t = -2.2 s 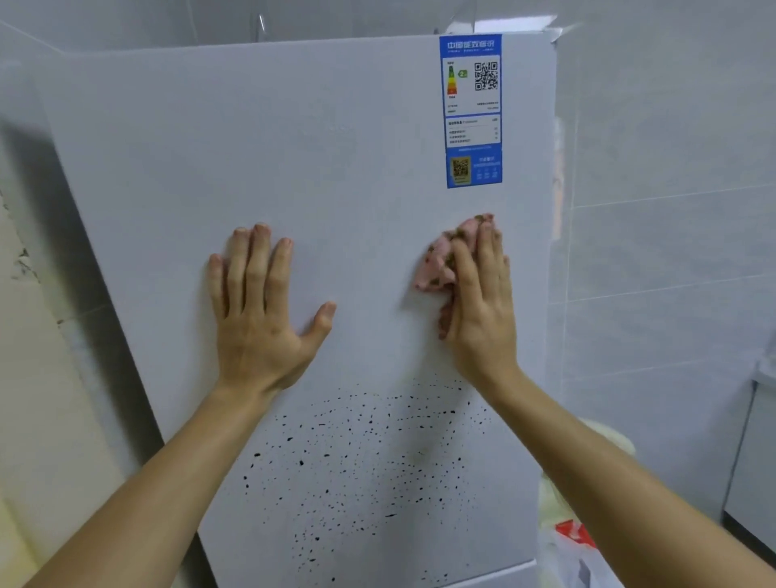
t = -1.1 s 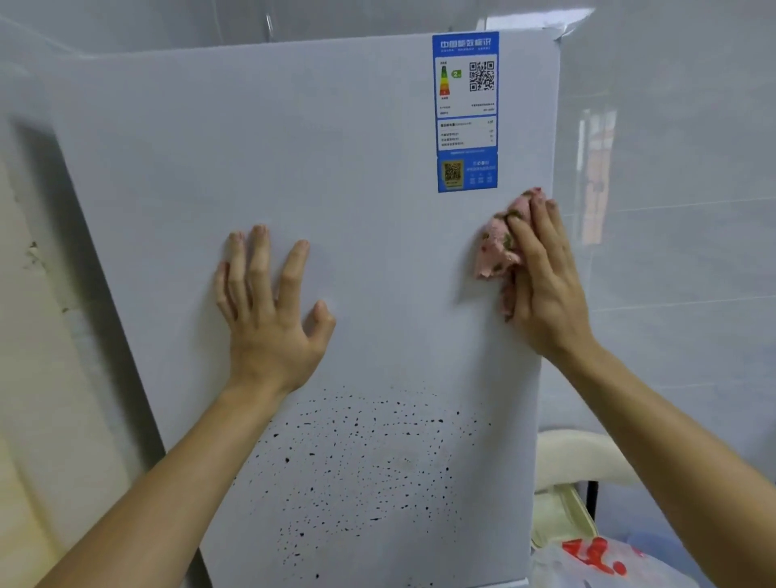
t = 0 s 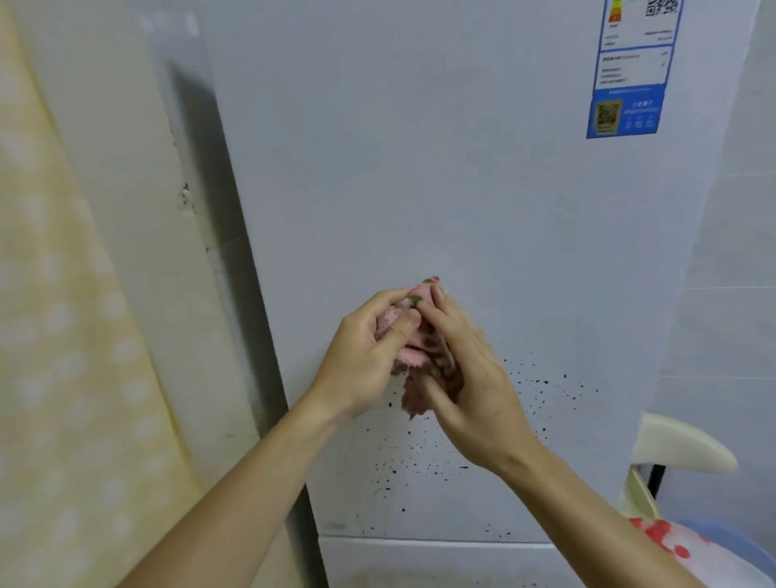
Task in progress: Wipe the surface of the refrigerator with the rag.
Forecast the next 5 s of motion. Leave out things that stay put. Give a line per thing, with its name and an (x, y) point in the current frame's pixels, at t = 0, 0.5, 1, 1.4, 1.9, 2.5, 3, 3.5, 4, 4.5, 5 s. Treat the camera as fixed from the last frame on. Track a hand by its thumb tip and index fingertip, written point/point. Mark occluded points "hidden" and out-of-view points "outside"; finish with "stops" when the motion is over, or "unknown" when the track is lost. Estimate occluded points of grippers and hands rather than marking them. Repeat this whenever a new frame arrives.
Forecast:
pink rag with leaf pattern: (418, 342) (389, 403) (392, 398) (381, 400) (376, 400) (409, 411) (398, 435) (376, 420) (364, 407) (330, 357) (322, 344)
left hand: (417, 315)/(425, 291) (388, 380)/(380, 353) (357, 371)/(372, 356) (362, 388)/(374, 353) (350, 363)/(370, 381) (396, 416)/(406, 361) (346, 342)/(403, 371) (355, 359)/(345, 323) (336, 365)/(314, 381) (297, 335)/(263, 312) (250, 329)/(234, 298)
right hand: (422, 361)/(421, 300) (408, 345)/(405, 358) (415, 397)/(415, 352) (425, 370)/(427, 365) (429, 341)/(428, 359) (427, 327)/(439, 328) (427, 353)/(415, 384) (414, 368)/(418, 343) (403, 363)/(407, 368) (327, 361)/(318, 336) (287, 358)/(296, 314)

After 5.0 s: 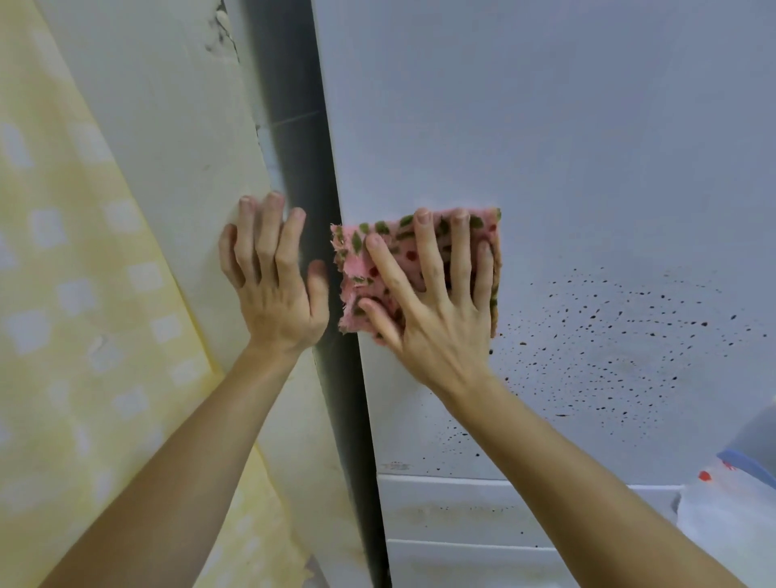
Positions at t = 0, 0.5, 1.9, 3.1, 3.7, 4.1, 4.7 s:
pink rag with leaf pattern: (416, 272) (412, 351) (537, 315) (641, 351) (708, 313) outside (770, 360)
left hand: (309, 251)/(289, 206) (305, 251)/(253, 197) (405, 288)/(392, 224) (498, 288)/(476, 216) (537, 293)/(552, 218) (581, 299)/(609, 222) (605, 298)/(616, 214)
right hand: (366, 289)/(383, 229) (414, 356)/(397, 320) (534, 316)/(523, 280) (613, 360)/(612, 321) (675, 323)/(704, 278) (761, 290)/outside (743, 357)/(762, 316)

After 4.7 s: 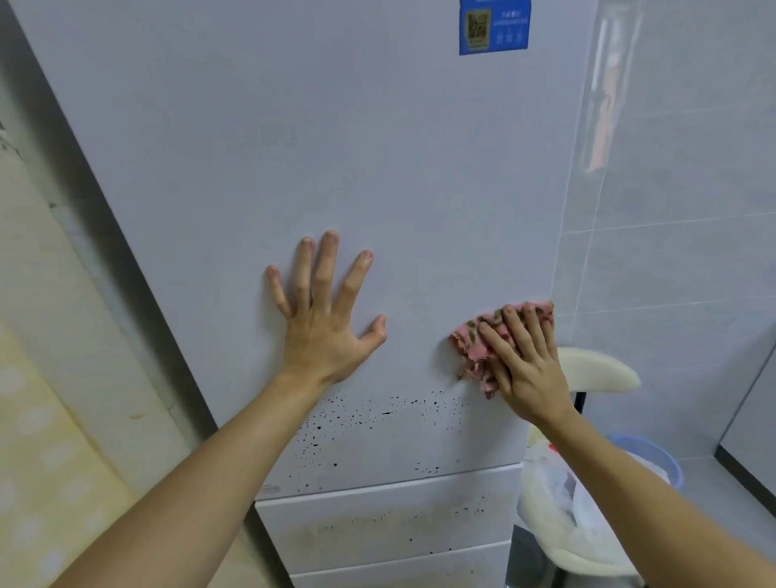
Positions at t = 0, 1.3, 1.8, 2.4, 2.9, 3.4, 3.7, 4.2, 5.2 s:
pink rag with leaf pattern: (501, 344) (453, 321) (475, 126) (488, 159) (523, 327) (530, 314) (520, 324) (442, 338) (390, 306)
left hand: (376, 311)/(357, 248) (375, 310)/(357, 247) (300, 281)/(284, 226) (286, 279)/(273, 225) (303, 277)/(285, 224) (354, 276)/(339, 223) (351, 276)/(335, 223) (338, 284)/(333, 224) (285, 278)/(268, 222)
right hand: (491, 345)/(486, 311) (448, 327)/(437, 291) (477, 133)/(489, 77) (485, 170)/(501, 110) (517, 325)/(554, 285) (517, 309)/(519, 296) (503, 317)/(547, 285) (437, 349)/(436, 309) (415, 292)/(385, 269)

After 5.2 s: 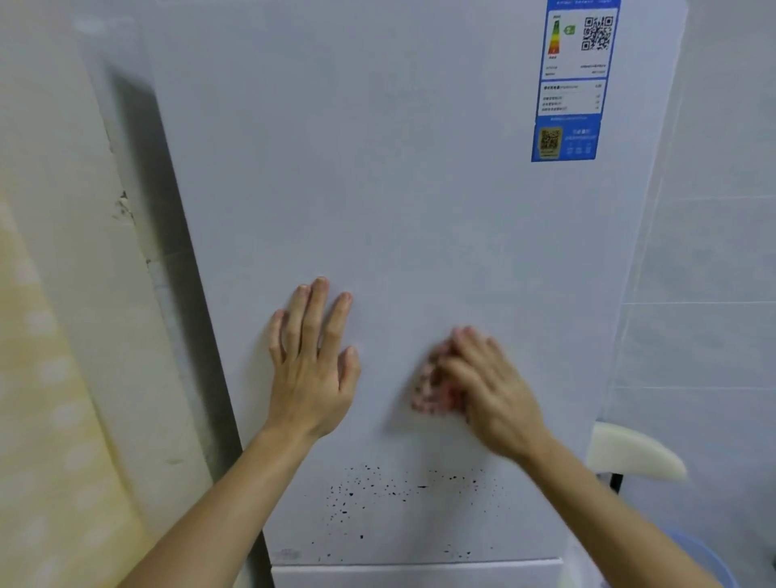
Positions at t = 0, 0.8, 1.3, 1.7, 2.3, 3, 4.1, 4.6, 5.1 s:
pink rag with leaf pattern: (444, 379) (412, 333) (334, 331) (375, 225) (550, 426) (407, 323) (313, 349) (548, 318) (340, 378)
left hand: (344, 343)/(337, 290) (313, 338)/(299, 285) (273, 336)/(264, 269) (308, 314)/(291, 253) (367, 323)/(363, 270) (320, 338)/(305, 271) (265, 334)/(249, 277) (295, 341)/(282, 285) (281, 339)/(266, 283)
right hand: (469, 368)/(441, 342) (434, 317)/(415, 283) (343, 334)/(322, 297) (406, 230)/(380, 169) (548, 423)/(597, 398) (405, 331)/(400, 298) (325, 357)/(307, 320) (534, 334)/(569, 284) (353, 389)/(324, 356)

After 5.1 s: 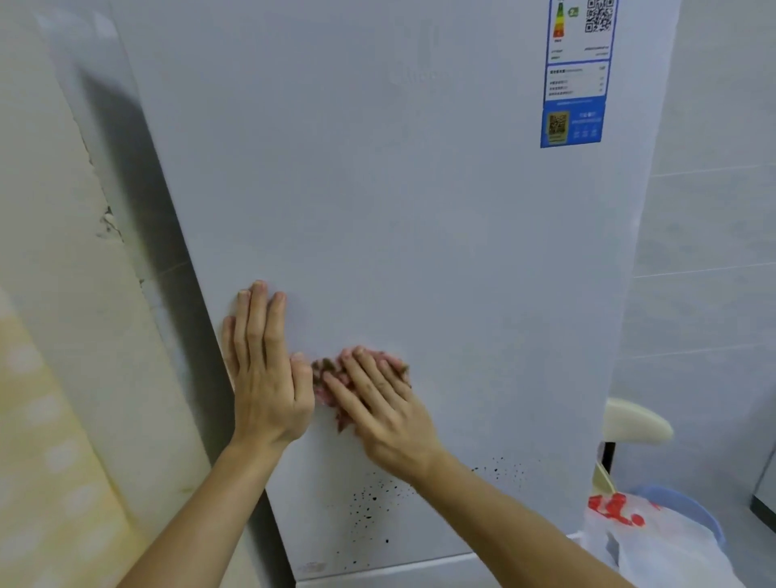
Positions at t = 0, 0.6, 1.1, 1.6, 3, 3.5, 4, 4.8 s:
pink rag with leaf pattern: (355, 383) (521, 228) (318, 402) (552, 294) (438, 370) (299, 394) (298, 284) (334, 211)
left hand: (292, 350)/(270, 293) (299, 341)/(267, 292) (249, 369)/(228, 309) (293, 354)/(272, 307) (294, 390)/(274, 344) (209, 394)/(176, 344) (185, 353)/(152, 312) (171, 328)/(135, 286)
right hand: (370, 393)/(337, 362) (521, 229)/(558, 192) (330, 411)/(294, 384) (553, 302)/(594, 265) (431, 378)/(452, 338) (319, 407)/(280, 368) (303, 295)/(295, 245) (327, 230)/(340, 175)

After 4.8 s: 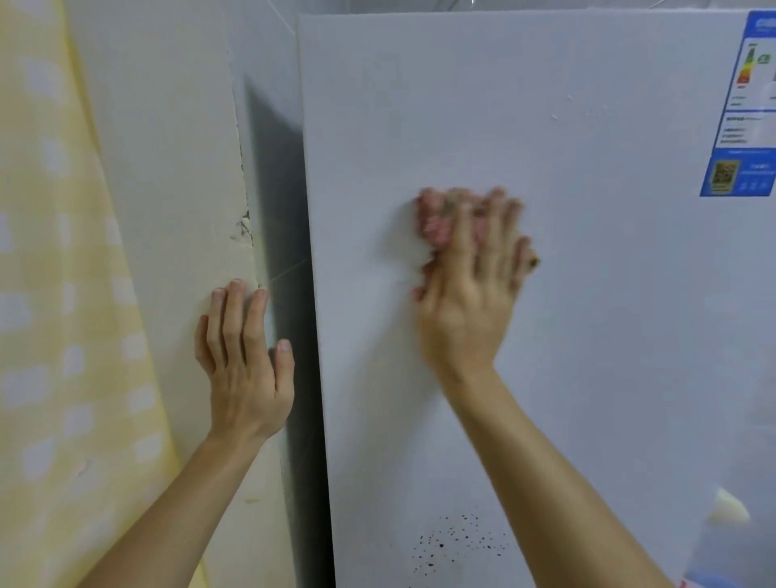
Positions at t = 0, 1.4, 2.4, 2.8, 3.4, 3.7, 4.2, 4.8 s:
pink rag with leaf pattern: (468, 240) outside outside outside (476, 463) (469, 454) (438, 474) (377, 511)
left hand: (277, 336)/(251, 291) (511, 576)/(535, 564) outside (494, 565)/(510, 582) (284, 449)/(270, 420) (288, 449)/(264, 417) (295, 471)/(263, 441) (288, 500)/(266, 466)
right hand: (457, 259)/(480, 205) outside outside outside (441, 462)/(442, 434) (427, 457)/(439, 422) (383, 479)/(408, 433) (325, 524)/(336, 483)

